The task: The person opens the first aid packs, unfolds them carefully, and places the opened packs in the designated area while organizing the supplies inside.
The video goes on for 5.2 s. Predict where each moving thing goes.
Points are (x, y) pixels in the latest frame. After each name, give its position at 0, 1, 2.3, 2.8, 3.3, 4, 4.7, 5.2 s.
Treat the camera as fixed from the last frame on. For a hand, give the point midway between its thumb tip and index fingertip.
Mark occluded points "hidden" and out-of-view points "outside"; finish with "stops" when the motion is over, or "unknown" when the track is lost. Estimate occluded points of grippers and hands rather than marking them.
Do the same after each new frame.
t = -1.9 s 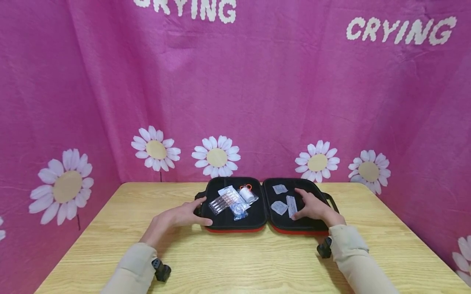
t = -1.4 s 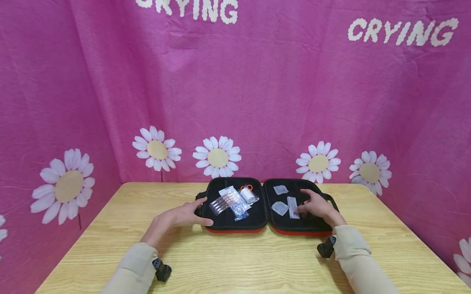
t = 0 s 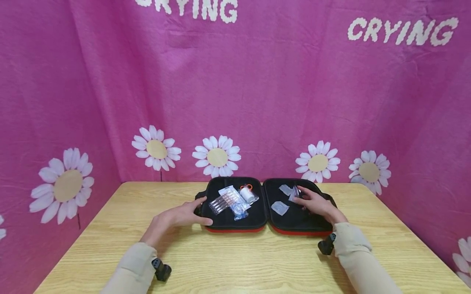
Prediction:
right hand: (296, 191) (297, 188) (289, 184) (277, 185) (266, 188) (253, 194) (243, 194) (240, 195)

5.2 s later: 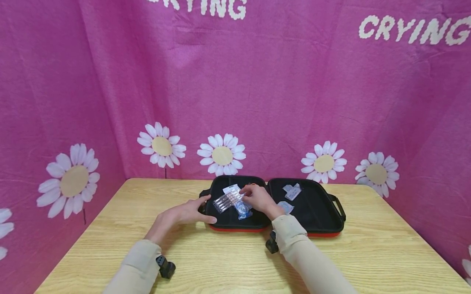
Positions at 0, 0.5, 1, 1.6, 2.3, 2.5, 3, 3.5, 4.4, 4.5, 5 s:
clear pack of cotton swabs: (227, 201) (231, 198) (242, 193) (259, 188) (280, 188) (283, 187) (298, 189) (311, 190) (324, 200) (325, 200) (326, 205)
right hand: (244, 194) (245, 190) (255, 184) (269, 177) (290, 176) (294, 175) (307, 177) (320, 178) (334, 188) (336, 190) (338, 196)

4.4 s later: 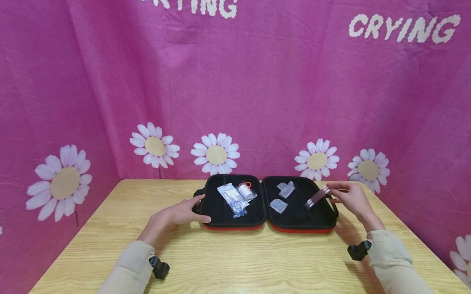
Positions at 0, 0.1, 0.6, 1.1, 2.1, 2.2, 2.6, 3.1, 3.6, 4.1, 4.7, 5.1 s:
clear pack of cotton swabs: (317, 197) (318, 198) (317, 202) (309, 211) (300, 218) (299, 218) (297, 221) (293, 221) (290, 221) (287, 224) stops
right hand: (327, 185) (329, 187) (331, 193) (322, 201) (313, 212) (313, 214) (312, 214) (309, 214) (308, 214) (308, 206) (291, 191) (273, 188)

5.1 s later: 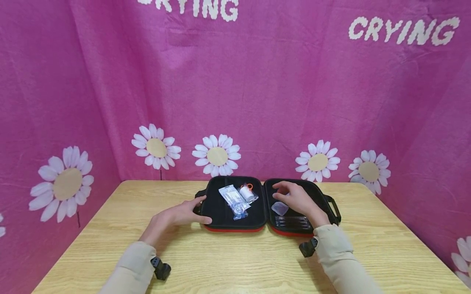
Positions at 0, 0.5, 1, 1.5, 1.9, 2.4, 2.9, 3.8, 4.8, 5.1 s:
tape roll in bluish clear wrapper: (239, 211) (239, 211) (239, 211) (239, 211) (239, 211) (239, 211) (242, 210) (239, 211) (224, 205) (218, 208)
right hand: (274, 189) (261, 191) (262, 192) (264, 197) stops

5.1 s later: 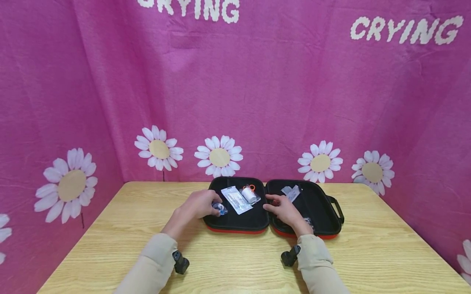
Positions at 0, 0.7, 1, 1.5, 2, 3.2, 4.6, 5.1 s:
tape roll in bluish clear wrapper: (220, 209) (230, 216) (228, 216) (232, 218) (244, 218) stops
left hand: (225, 206) (233, 212) (232, 211) (230, 213) (231, 213) (229, 202) (233, 191) (234, 191)

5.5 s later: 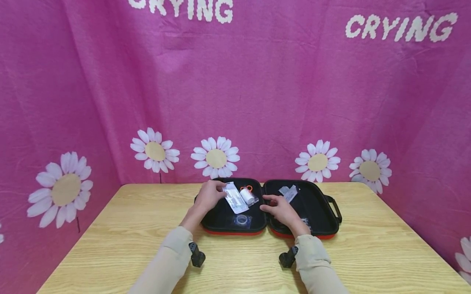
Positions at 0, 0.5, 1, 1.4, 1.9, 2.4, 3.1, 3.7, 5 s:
flat white printed packet: (235, 198) (227, 195) (216, 193) (212, 195) (216, 202) (217, 203) (219, 204) (221, 199) (237, 200)
left hand: (230, 187) (224, 183) (214, 181) (210, 183) (213, 189) (215, 190) (222, 191) (222, 201) (230, 204)

